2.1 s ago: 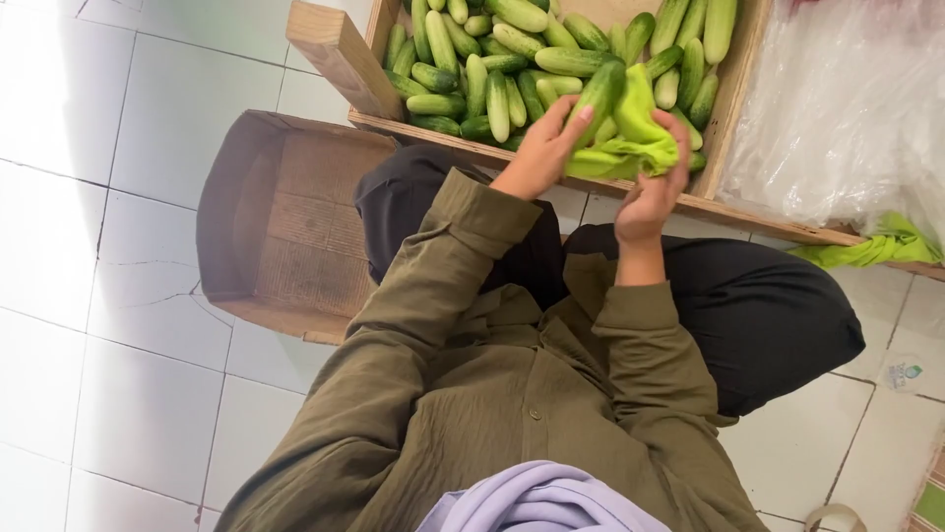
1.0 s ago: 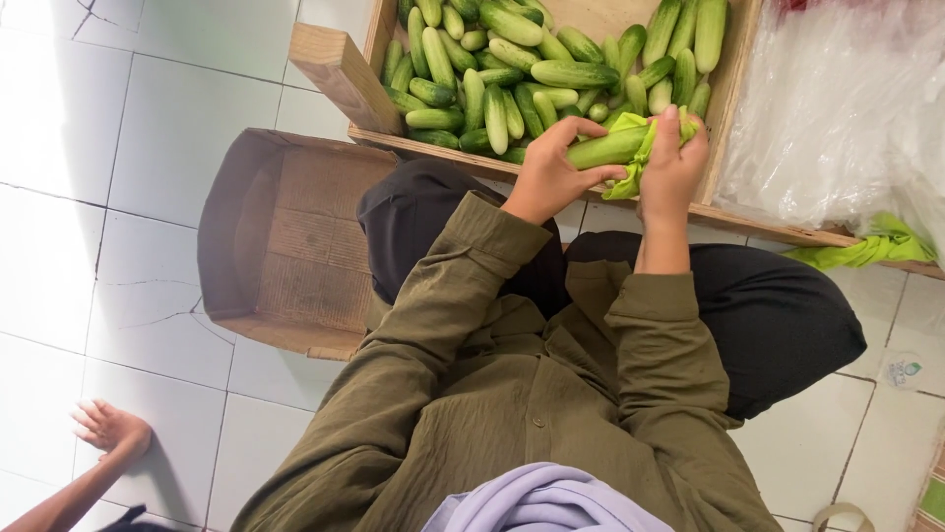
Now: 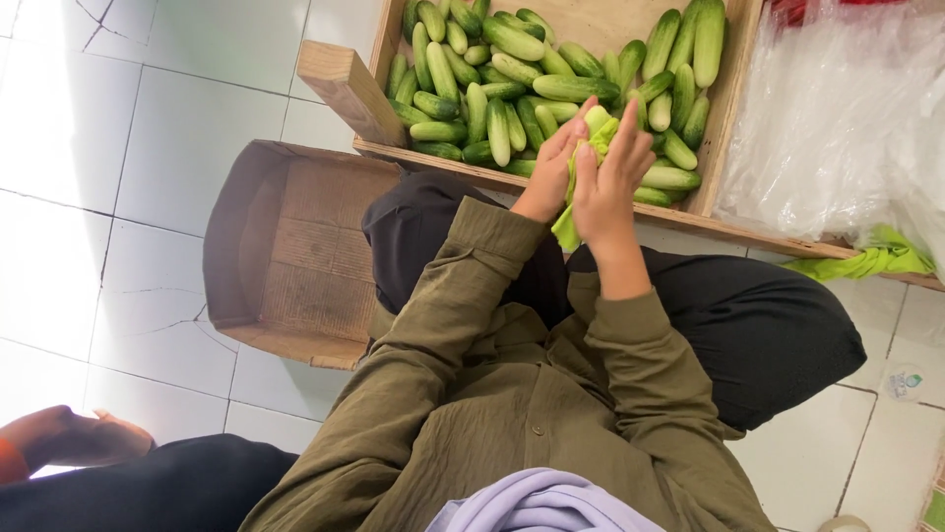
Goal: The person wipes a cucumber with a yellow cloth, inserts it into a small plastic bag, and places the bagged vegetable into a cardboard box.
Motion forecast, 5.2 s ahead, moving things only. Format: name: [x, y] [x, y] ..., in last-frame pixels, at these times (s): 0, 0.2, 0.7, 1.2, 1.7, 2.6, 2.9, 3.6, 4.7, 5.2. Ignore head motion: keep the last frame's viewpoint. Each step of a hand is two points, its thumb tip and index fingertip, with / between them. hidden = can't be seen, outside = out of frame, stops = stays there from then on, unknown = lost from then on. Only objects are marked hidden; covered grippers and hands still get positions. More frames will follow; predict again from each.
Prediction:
green cucumber: [588, 148] [585, 150] [599, 187] [586, 148] [611, 197] [607, 182] [607, 192] [592, 176] [595, 147] [595, 182]
yellow-green cloth: [585, 174] [570, 203] [624, 162] [598, 156] [640, 158] [634, 153] [634, 146] [618, 145] [617, 173] [624, 139]
left hand: [584, 124]/[594, 98] [570, 130]/[578, 131] [623, 171]/[623, 148] [572, 128]/[590, 123] [622, 169]/[638, 162] [627, 180]/[624, 140] [627, 163]/[631, 143] [594, 139]/[614, 141] [583, 123]/[601, 119] [599, 145]/[611, 150]
right hand: [591, 141]/[634, 99] [575, 170]/[618, 126] [634, 109]/[631, 125] [565, 179]/[607, 138] [666, 116]/[655, 153] [651, 113]/[638, 136] [655, 117]/[638, 121] [627, 120]/[634, 111] [605, 182]/[631, 145] [640, 121]/[643, 100]

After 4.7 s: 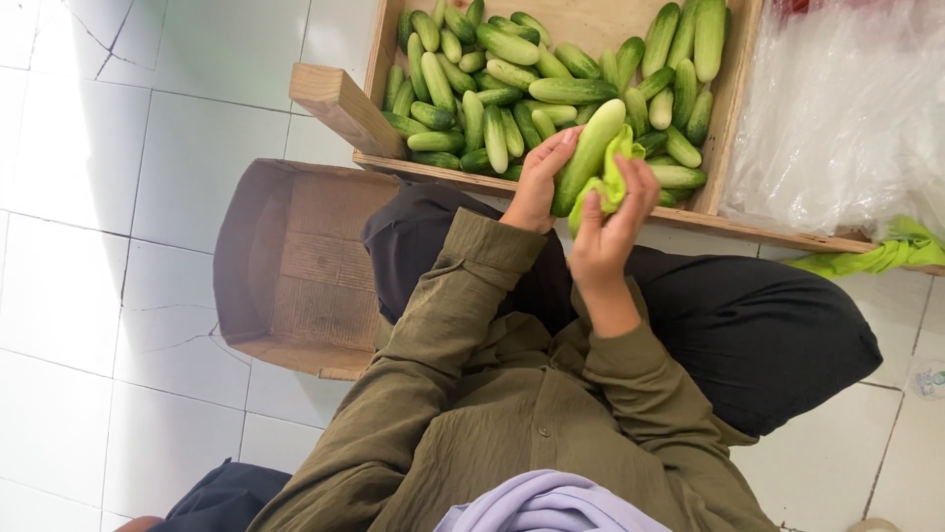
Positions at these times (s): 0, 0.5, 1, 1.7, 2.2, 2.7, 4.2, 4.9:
green cucumber: [588, 154] [591, 188] [587, 157] [596, 191] [599, 193] [570, 146] [604, 164] [603, 163]
yellow-green cloth: [610, 180] [617, 144] [602, 141] [617, 140] [618, 142] [584, 167] [610, 145] [602, 155]
left hand: [575, 128]/[595, 124] [596, 149]/[608, 153] [572, 129]/[585, 123] [607, 153]/[616, 154] [614, 161]/[618, 156] [554, 126]/[569, 130] [598, 143]/[603, 151] [595, 141]/[602, 146]
right hand: [597, 190]/[623, 151] [631, 126]/[635, 104] [581, 177]/[607, 129] [657, 119]/[651, 119] [650, 136]/[650, 108] [566, 192]/[592, 147] [598, 175]/[639, 136] [626, 170]/[635, 143]

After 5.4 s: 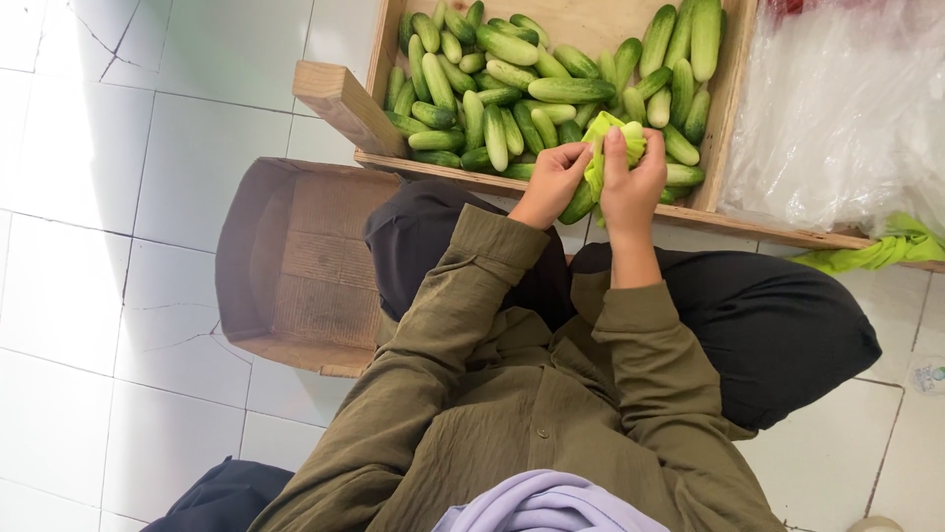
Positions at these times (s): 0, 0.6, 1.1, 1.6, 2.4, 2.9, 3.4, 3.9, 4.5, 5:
green cucumber: [591, 186] [571, 151] [594, 192] [588, 184] [564, 149] [623, 168] [767, 224] [782, 218] [784, 217] [842, 216]
yellow-green cloth: [608, 149] [566, 202] [615, 154] [607, 155] [580, 166] [570, 171] stops
small clear plastic bag: hidden hidden hidden hidden hidden hidden hidden hidden [783, 117] [806, 105]
left hand: [590, 144]/[603, 157] [553, 123]/[567, 125] [596, 155]/[606, 158] [586, 148]/[599, 150] [547, 126]/[558, 122] [616, 147]/[623, 144] [741, 178]/[747, 177] [784, 162]/[782, 140] [779, 137]/[782, 127] [793, 126]/[797, 126]
right hand: [610, 129]/[617, 140] [566, 190]/[591, 151] [642, 124]/[639, 103] [633, 143]/[645, 117] [565, 165]/[569, 169] [645, 163]/[619, 152] [750, 228]/[767, 226] [770, 219]/[776, 219] [773, 213]/[779, 210] [826, 208]/[828, 202]

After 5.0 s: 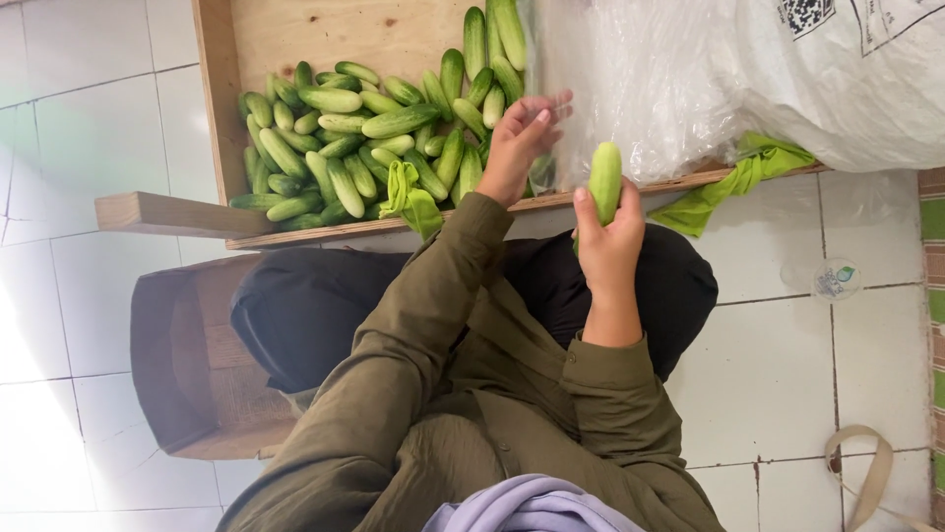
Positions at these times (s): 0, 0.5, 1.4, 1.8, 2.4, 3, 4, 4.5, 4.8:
green cucumber: [604, 189] [513, 223] [403, 197] [350, 193] [322, 207] [336, 185] [345, 194] [316, 189] [311, 190]
small clear plastic bag: [549, 92] [405, 143] [315, 143] [351, 147] [333, 187] [333, 197] [320, 159] [335, 153] [335, 156]
left hand: [548, 113]/[551, 112] [399, 153]/[398, 154] [311, 172]/[313, 170] [338, 175]/[325, 160] [352, 194]/[334, 164] [360, 210]/[359, 178] [368, 204]/[374, 185] [321, 164]/[331, 159] [310, 161]/[322, 154]
right hand: [581, 189]/[595, 177] [472, 236]/[501, 212] [400, 220]/[402, 173] [349, 216]/[340, 158] [327, 223]/[329, 181] [298, 239]/[307, 151] [280, 142]/[286, 127] [401, 193]/[412, 194] [411, 189]/[418, 197]

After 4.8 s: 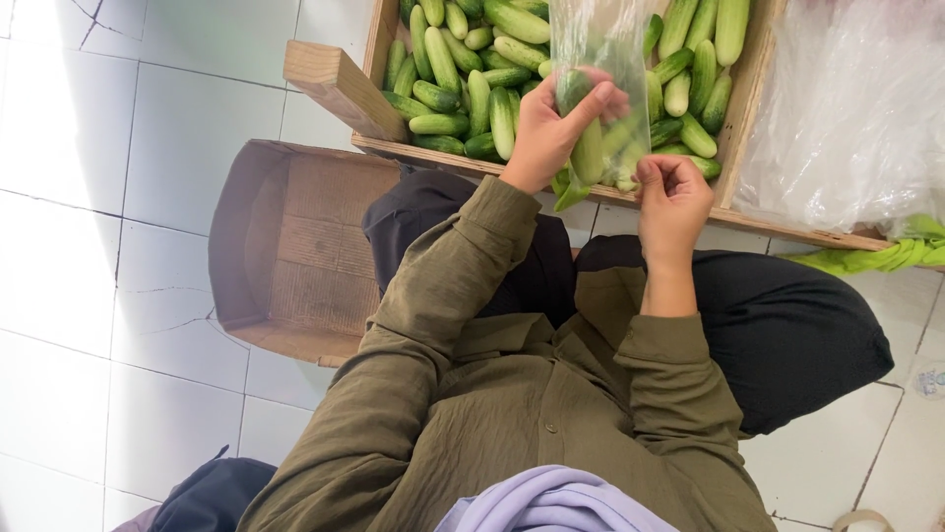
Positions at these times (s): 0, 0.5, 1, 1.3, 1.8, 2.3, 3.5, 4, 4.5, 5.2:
green cucumber: [582, 121] [607, 137] [605, 136] [583, 124] [579, 118] [569, 113] [574, 118] [576, 146] [561, 151] [568, 160]
small clear plastic bag: [601, 92] [671, 94] [674, 86] [614, 83] [591, 87] [576, 88] [573, 83] [570, 101] [547, 104] [571, 108]
left hand: [608, 90]/[613, 87] [642, 151]/[641, 139] [644, 151]/[645, 133] [624, 105]/[624, 91] [606, 85]/[606, 76] [584, 70]/[585, 66] [600, 84]/[595, 85] [594, 90]/[603, 84] [557, 58]/[570, 74] [596, 85]/[610, 107]
right hand: [645, 156]/[642, 167] [737, 68]/[724, 89] [793, 37]/[793, 19] [626, 144]/[632, 136] [623, 148]/[639, 152] [604, 157]/[614, 159] [575, 173]/[579, 176] [598, 192]/[609, 190] [573, 199]/[585, 178] [572, 206]/[575, 195]

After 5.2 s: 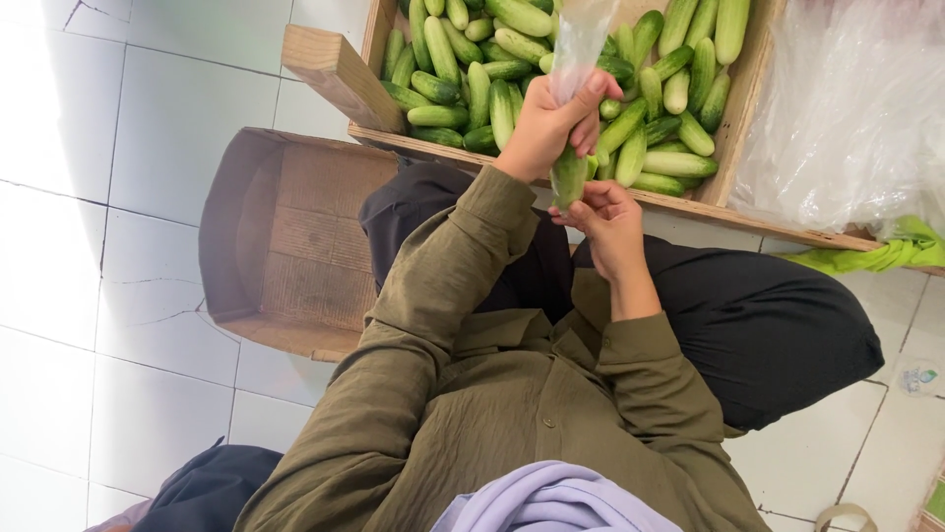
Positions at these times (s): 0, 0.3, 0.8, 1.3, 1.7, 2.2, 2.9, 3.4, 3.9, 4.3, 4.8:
green cucumber: [571, 157] [569, 182] [576, 211] [572, 207] [576, 204] [571, 190] [578, 175] [621, 186] [663, 189] [632, 151] [625, 153]
small clear plastic bag: [576, 103] [604, 130] [619, 168] [605, 186] [635, 181] [641, 168] [614, 145] [623, 175] [659, 189] [632, 141] [628, 133]
left hand: [605, 81]/[617, 104] [636, 130]/[633, 156] [657, 166]/[654, 185] [661, 170]/[621, 204] [666, 209]/[649, 207] [660, 180]/[660, 179] [635, 134]/[639, 124] [635, 141]/[640, 135] [657, 145]/[657, 129] [639, 124]/[636, 121] [633, 114]/[625, 123]
right hand: [573, 203]/[576, 192] [629, 159]/[667, 85] [692, 98]/[698, 100] [650, 147]/[660, 126] [684, 176]/[732, 207] [721, 168]/[705, 187] [682, 116]/[672, 109] [607, 157]/[608, 158] [635, 159]/[630, 143] [615, 139]/[603, 125] [623, 136]/[614, 150]

